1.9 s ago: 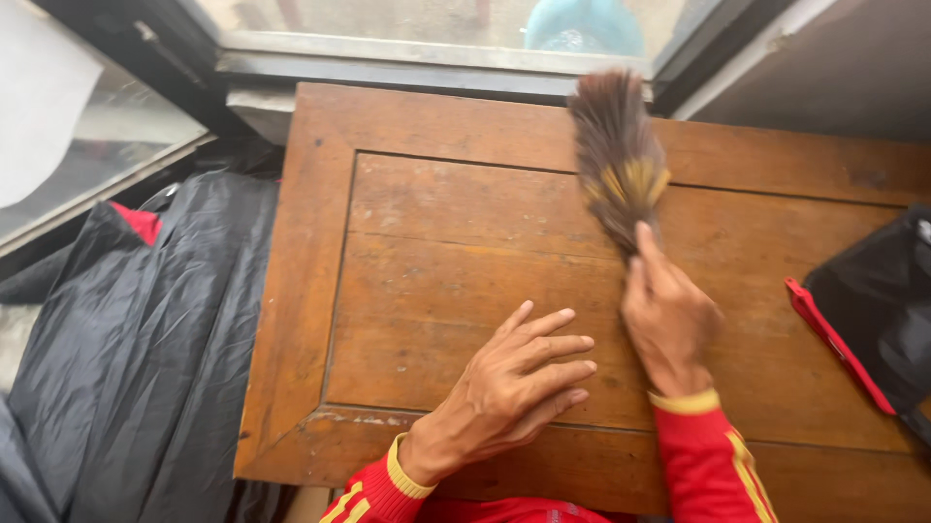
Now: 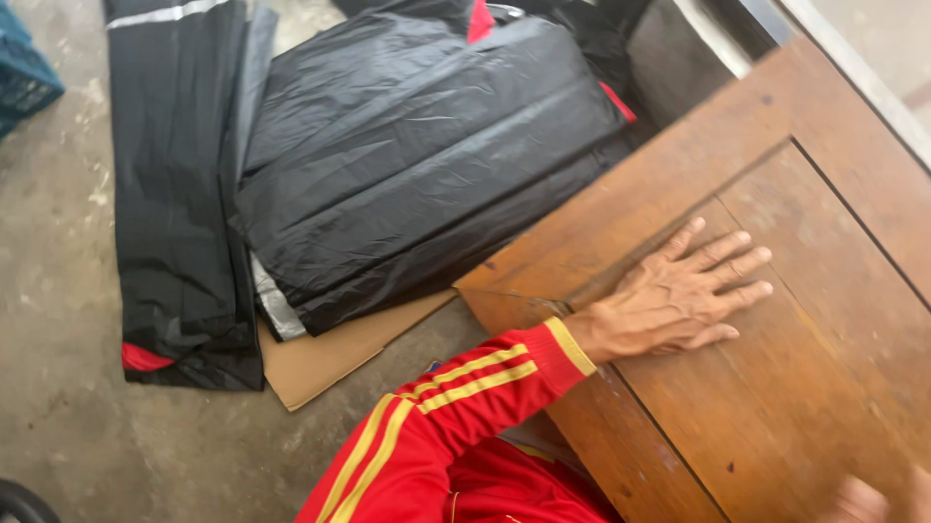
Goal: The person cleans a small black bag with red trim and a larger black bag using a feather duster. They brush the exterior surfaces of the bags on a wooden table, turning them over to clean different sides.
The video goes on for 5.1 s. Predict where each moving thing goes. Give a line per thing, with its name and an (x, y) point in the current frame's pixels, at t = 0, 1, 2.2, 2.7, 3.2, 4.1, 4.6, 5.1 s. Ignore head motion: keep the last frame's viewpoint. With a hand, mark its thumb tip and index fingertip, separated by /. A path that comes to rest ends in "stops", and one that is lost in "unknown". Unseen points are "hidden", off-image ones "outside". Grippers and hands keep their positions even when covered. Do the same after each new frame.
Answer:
large black nylon bag with red trim: (429, 182) (429, 182) (686, 243) (773, 269) (755, 398) (831, 406) stops
left hand: (735, 339)/(768, 295) (560, 262)/(551, 275) (612, 298)/(648, 277) (497, 292)/(529, 244) (605, 348)/(596, 294) outside outside outside
right hand: (797, 441)/(846, 415) outside (780, 354)/(749, 325) outside outside outside outside outside

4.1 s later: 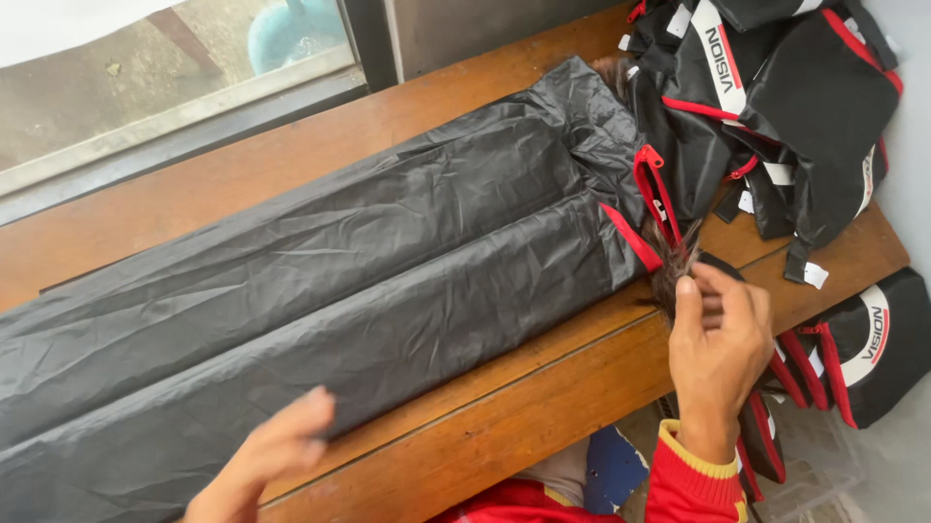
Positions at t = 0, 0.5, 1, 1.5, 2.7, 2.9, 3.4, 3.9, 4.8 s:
brown and yellow feather duster: (672, 269) (679, 198) (564, 228) (502, 205) (485, 210) (496, 186) (185, 455) (14, 471) (1, 493)
left hand: (388, 509)/(353, 419) (458, 399)/(435, 319) (431, 366)/(387, 290) (407, 360)/(358, 290) (386, 339)/(337, 287) (367, 340)/(316, 288) (334, 377)/(289, 347) outside outside
right hand: (680, 295)/(690, 280) (723, 292)/(729, 262) (610, 361)/(621, 326) (563, 323)/(554, 295) (556, 301)/(544, 274) (556, 299)/(553, 267) (362, 447)/(383, 466) (228, 484)/(180, 467) outside

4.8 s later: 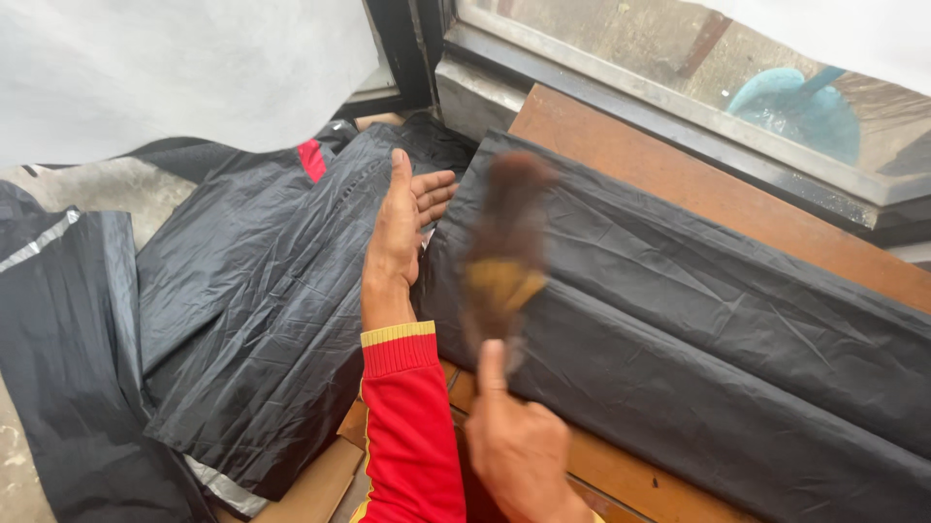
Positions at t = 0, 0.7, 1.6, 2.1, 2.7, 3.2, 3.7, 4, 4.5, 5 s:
brown and yellow feather duster: (503, 276) (661, 302) (928, 423) (835, 413) (857, 429) (765, 437) outside (750, 438) outside outside
large black nylon bag with red trim: (713, 349) (713, 349) (713, 349) (713, 349) (713, 349) (713, 349) (713, 349) (713, 349) (754, 372) (604, 414)
left hand: (397, 164)/(458, 182) (596, 242)/(625, 203) (683, 301)/(706, 257) (739, 330)/(755, 287) (732, 318)/(760, 263) (723, 316)/(760, 264) (744, 316)/(766, 263) (743, 311)/(772, 265) (835, 385)/(821, 405) outside
right hand: (489, 408)/(495, 354) (620, 440)/(647, 400) outside/(899, 516) outside/(864, 517) outside outside outside outside outside outside

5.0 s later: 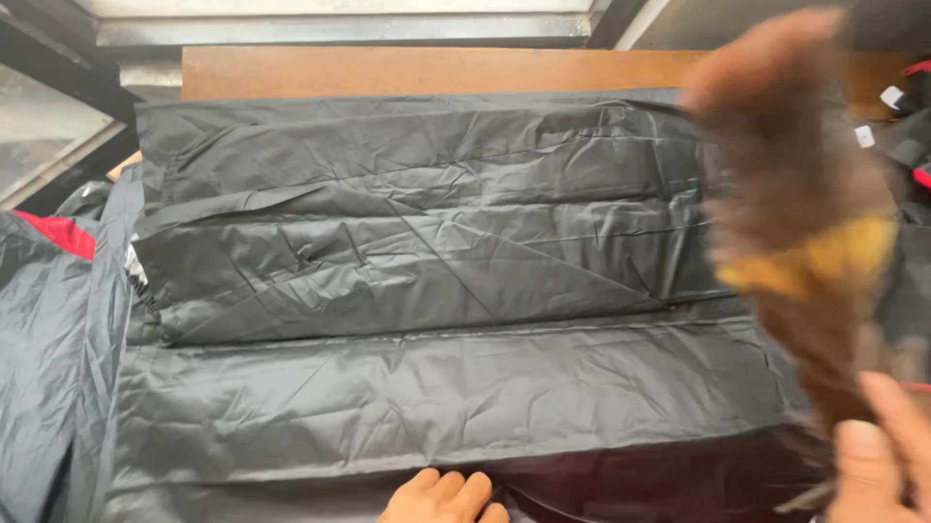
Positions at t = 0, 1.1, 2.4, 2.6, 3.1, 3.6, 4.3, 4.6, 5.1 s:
brown and yellow feather duster: (800, 247) (564, 168) (686, 122) (766, 143) (813, 134) (859, 127) (553, 187) (645, 150) (336, 241)
large black nylon bag with red trim: (465, 312) (487, 230) stops
left hand: (469, 522)/outside (497, 258)/(497, 185) (640, 177)/(639, 98) (689, 188)/(681, 115) (692, 184)/(689, 112) (690, 186)/(687, 115) (540, 198)/(527, 158) (519, 190)/(500, 125) (453, 229)/(433, 167)
right hand: (786, 189)/(818, 202) (608, 290)/(604, 247) (703, 264)/(694, 221) (782, 266)/(780, 224) (827, 252)/(826, 209) (855, 256)/(860, 217) (613, 306)/(603, 265) (635, 290)/(626, 238) (470, 262)/(441, 240)

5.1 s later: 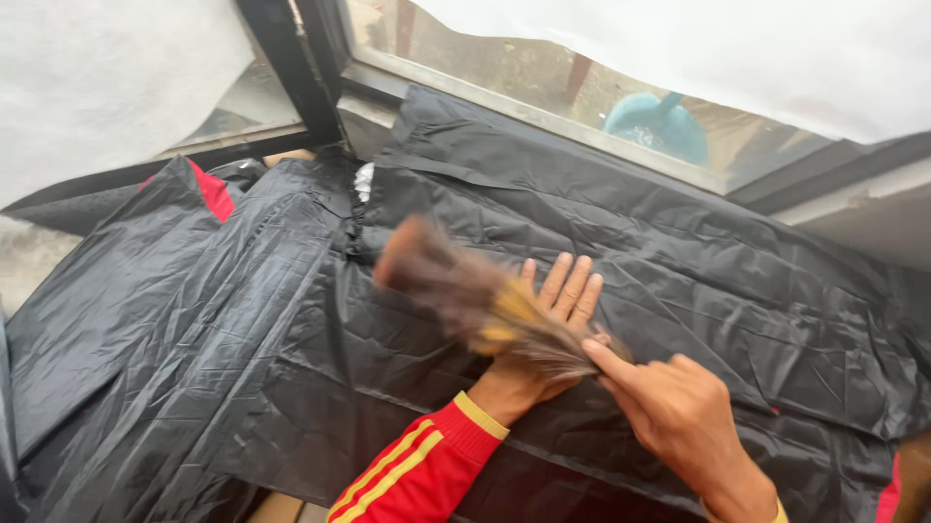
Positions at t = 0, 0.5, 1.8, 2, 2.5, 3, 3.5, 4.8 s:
brown and yellow feather duster: (502, 312) (604, 170) (658, 297) (586, 391) (774, 276) (668, 243) (646, 262) (468, 194)
large black nylon bag with red trim: (589, 334) (597, 332) (585, 360) (587, 350) stops
left hand: (598, 340)/(601, 284) (603, 341)/(601, 319) (510, 452)/(495, 445) (514, 446)/(494, 457) (609, 329)/(607, 275) (613, 319)/(614, 278) (622, 368)/(635, 319) (420, 270)/(425, 268)
right hand: (618, 378)/(602, 351) (657, 252)/(658, 274) (717, 431)/(716, 413) (690, 465)/(689, 427) (756, 390)/(776, 359) (648, 359)/(662, 319) (673, 354)/(687, 319) (601, 274)/(636, 249)

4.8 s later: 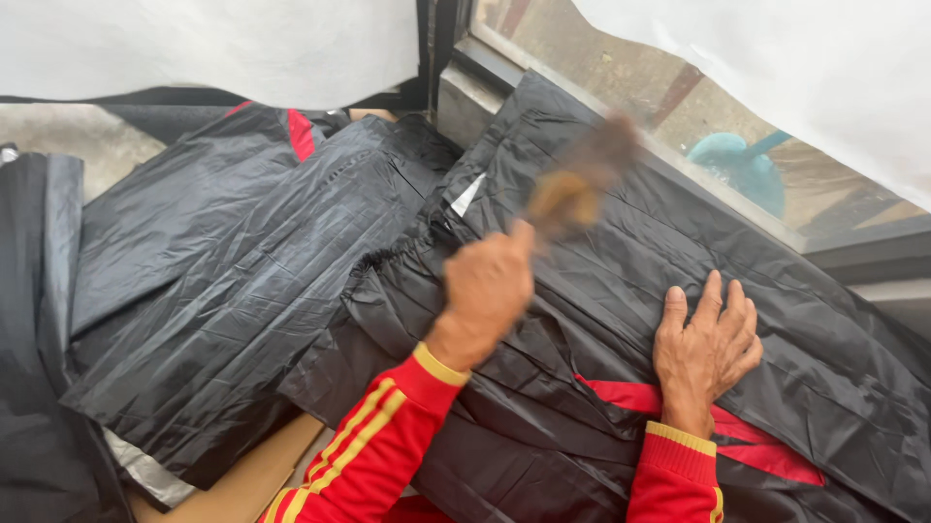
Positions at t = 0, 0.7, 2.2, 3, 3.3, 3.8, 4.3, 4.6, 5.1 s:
brown and yellow feather duster: (567, 193) (506, 155) outside (702, 360) (679, 343) (518, 256) (669, 331) (695, 360) (737, 427)
large black nylon bag with red trim: (618, 363) (618, 363) (632, 390) (647, 378) stops
left hand: (511, 255)/(514, 254) (490, 239)/(488, 234) (531, 418)/(537, 436) (651, 330)/(667, 298) (541, 223)/(520, 179) (475, 177)/(480, 158) (613, 271)/(623, 221) (618, 287)/(626, 235) (619, 289)/(623, 237)
right hand: (677, 303)/(718, 287) (679, 303)/(724, 287) outside (664, 479)/(749, 433) (636, 460)/(676, 417) (540, 376)/(549, 323) (668, 442)/(679, 394) (722, 479)/(731, 429) outside/(775, 513)

